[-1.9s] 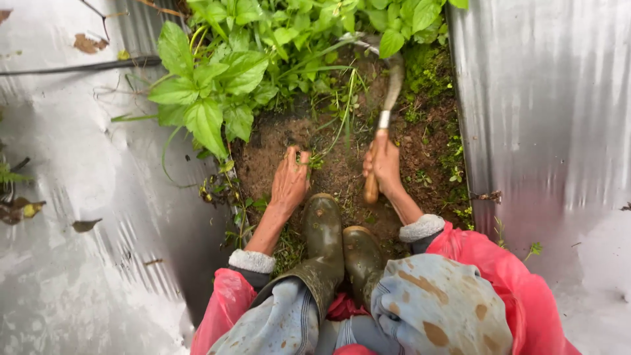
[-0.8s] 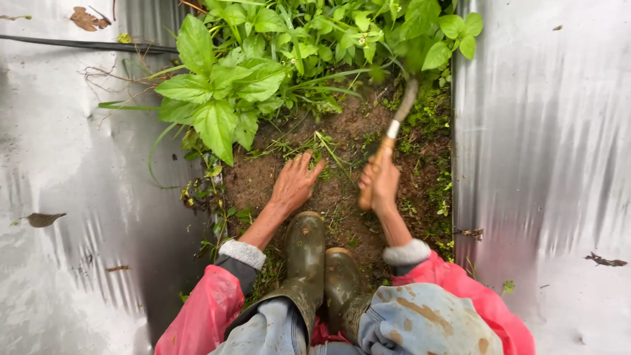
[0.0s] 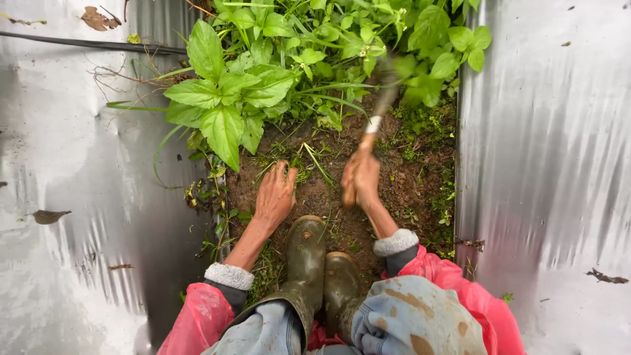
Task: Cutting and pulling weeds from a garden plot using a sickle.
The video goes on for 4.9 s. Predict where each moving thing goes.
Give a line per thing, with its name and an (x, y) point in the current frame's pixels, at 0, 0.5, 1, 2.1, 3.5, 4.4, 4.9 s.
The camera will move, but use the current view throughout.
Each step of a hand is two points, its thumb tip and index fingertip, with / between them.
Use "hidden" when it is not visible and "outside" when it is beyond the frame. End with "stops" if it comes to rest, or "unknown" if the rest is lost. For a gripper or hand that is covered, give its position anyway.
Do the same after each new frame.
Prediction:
sickle with wooden handle: (376, 118) (329, 148) (365, 97) (374, 91) (345, 166) (385, 123) (327, 150)
large broad-leaved weed: (223, 99) (223, 99) (223, 99) (223, 99) (223, 99) (186, 135) (189, 132)
bunch of small-leaved weeds and grass: (340, 49) (340, 49) (340, 49) (343, 99) (355, 126) (305, 143) (294, 150)
left hand: (288, 194)/(291, 171) (290, 193)/(291, 171) (289, 192)/(293, 173) (289, 192)/(295, 174) (328, 144)/(345, 103) (258, 164)/(273, 151) (263, 177)/(272, 152)
right hand: (369, 148)/(357, 158) (336, 170)/(331, 184) (346, 129)/(338, 144) (367, 133)/(357, 151) (348, 192)/(348, 208) (376, 155)/(365, 166) (333, 183)/(334, 196)

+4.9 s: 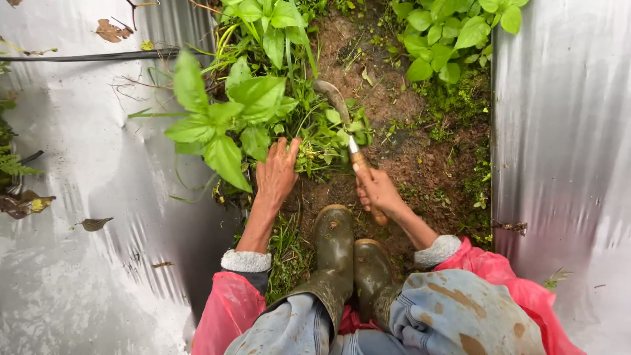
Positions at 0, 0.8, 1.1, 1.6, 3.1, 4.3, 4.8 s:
sickle with wooden handle: (351, 138) (352, 129) (345, 173) (369, 118) (343, 156) (322, 116) (336, 150)
large broad-leaved weed: (219, 120) (196, 165) (181, 180) (195, 345) stops
bunch of small-leaved weeds and grass: (320, 136) (291, 135) (283, 145) (281, 152) (283, 140) (275, 201) (267, 229)
left hand: (288, 167)/(297, 142) (287, 184)/(287, 154) (286, 188)/(286, 159) (285, 200)/(284, 171) (301, 154)/(252, 101) (298, 222)/(252, 169) (279, 145)/(274, 146)
right hand: (358, 172)/(359, 185) (352, 168)/(352, 188) (356, 191)/(360, 209) (363, 154)/(360, 169) (350, 191)/(357, 201) (334, 150)/(343, 155) (344, 183)/(351, 182)

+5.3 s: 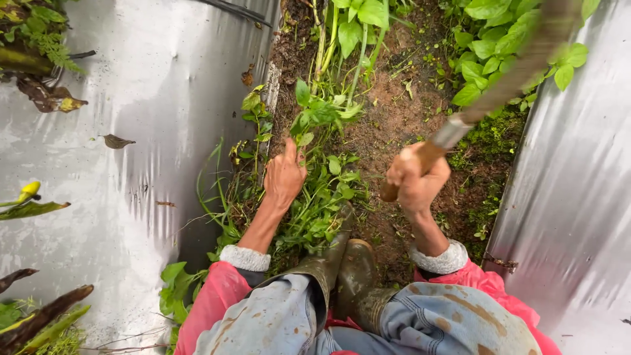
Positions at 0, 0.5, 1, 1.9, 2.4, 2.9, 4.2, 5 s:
sickle with wooden handle: (468, 116) (403, 131) (398, 122) (374, 140) (393, 149) (377, 151) (398, 164) (515, 162)
bunch of small-leaved weeds and grass: (317, 202) (317, 202) (317, 202) (317, 202) (317, 202) (317, 202) (308, 237) (323, 216)
long-stemmed weed: (323, 49) (323, 49) (323, 49) (313, 150) (314, 172) (276, 191) (311, 198) (318, 185)
left hand: (295, 160)/(289, 138) (301, 157)/(304, 144) (317, 55)/(290, 55) (260, 210)/(267, 200) (328, 181)/(292, 136) (269, 211)/(260, 189) (294, 177)/(292, 143) (298, 172)/(301, 150)
right hand: (400, 154)/(398, 158) (384, 175)/(384, 178) (381, 167)/(382, 171) (376, 181)/(379, 186) (379, 199)/(383, 194) (364, 199)/(370, 197) (389, 193)/(387, 213) (471, 187)/(467, 191)

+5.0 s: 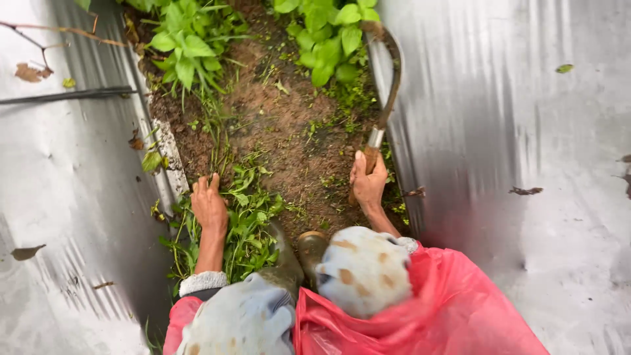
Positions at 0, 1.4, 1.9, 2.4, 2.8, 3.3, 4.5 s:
sickle with wooden handle: (382, 123) (384, 137) (387, 147) (398, 136) (389, 135) (390, 115) (407, 51)
bunch of small-leaved weeds and grass: (245, 227) (268, 192) stops
small leafy seedling: hidden (324, 52) (329, 63) (321, 72) (302, 85) (355, 97) hidden
bunch of leafy weeds: (320, 44) (320, 44) (320, 44) (320, 44) (320, 44) (320, 44) outside
left hand: (218, 197)/(213, 175) (330, 63)/(329, 66) (333, 76)/(331, 81) (328, 80)/(325, 93) (308, 97)/(311, 99) (337, 90)/(348, 81) (329, 6)/outside
right hand: (358, 155)/(358, 160) (364, 161)/(366, 168) (367, 164)/(367, 167) (368, 155)/(368, 161) (365, 159)/(364, 165) (367, 140)/(369, 145) (374, 69)/(375, 78)

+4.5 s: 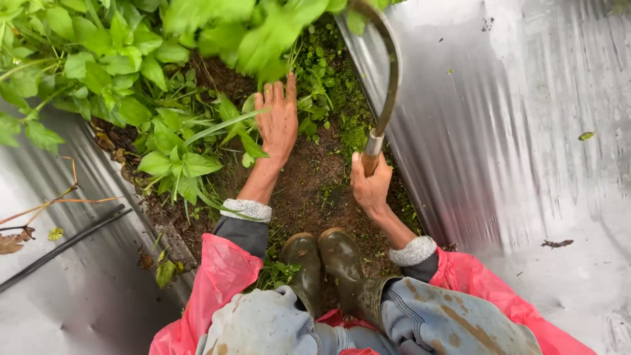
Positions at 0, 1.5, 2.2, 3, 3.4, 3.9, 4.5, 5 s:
sickle with wooden handle: (380, 128) (347, 89) (386, 136) (356, 147) (362, 154) (378, 157) (367, 166) (382, 181)
bunch of leafy weeds: (258, 44) (244, 98) (235, 100) (245, 99) (254, 103) (277, 107) (254, 110) (266, 122)
left hand: (283, 100)/(285, 73) (280, 115)/(282, 89) (272, 121)/(278, 96) (266, 125)/(276, 102) (261, 132)/(273, 104) (312, 103)/(312, 80) (286, 101)/(284, 90) (333, 149)/(320, 114)
right hand: (352, 156)/(355, 162) (331, 131)/(330, 135) (353, 167)/(352, 174) (352, 180)/(354, 185) (356, 187)/(356, 192) (364, 185)/(365, 191) (364, 202)/(365, 206) (373, 212)/(373, 215)

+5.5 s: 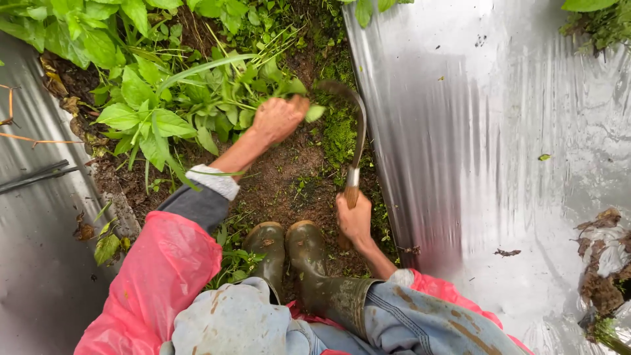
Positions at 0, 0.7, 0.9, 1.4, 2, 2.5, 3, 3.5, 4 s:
sickle with wooden handle: (355, 166) (343, 82) (333, 112) (348, 114) (341, 129) (412, 93) (401, 72) (353, 100) (345, 133)
bunch of leafy weeds: (254, 97) (228, 75) (224, 68) (230, 66) (249, 96) (229, 34) (229, 34) (229, 34) (229, 94)
tall oval-leaved weed: (373, 8) (373, 8) (373, 8) (373, 8) (373, 8) outside outside outside (236, 69)
left hand: (289, 105)/(296, 99) (277, 69)/(284, 55) (274, 63)/(282, 45) (281, 46)/(293, 19) (293, 118)/(299, 108) (363, 12)/outside outside outside (252, 145)/(262, 123)
right hand: (340, 196)/(342, 203) (321, 115)/(320, 122) (317, 149)/(319, 155) (327, 146)/(325, 151) (327, 160)/(326, 166) (367, 115)/(369, 120) (359, 95)/(361, 103) (338, 134)/(337, 137) (323, 164)/(321, 170)

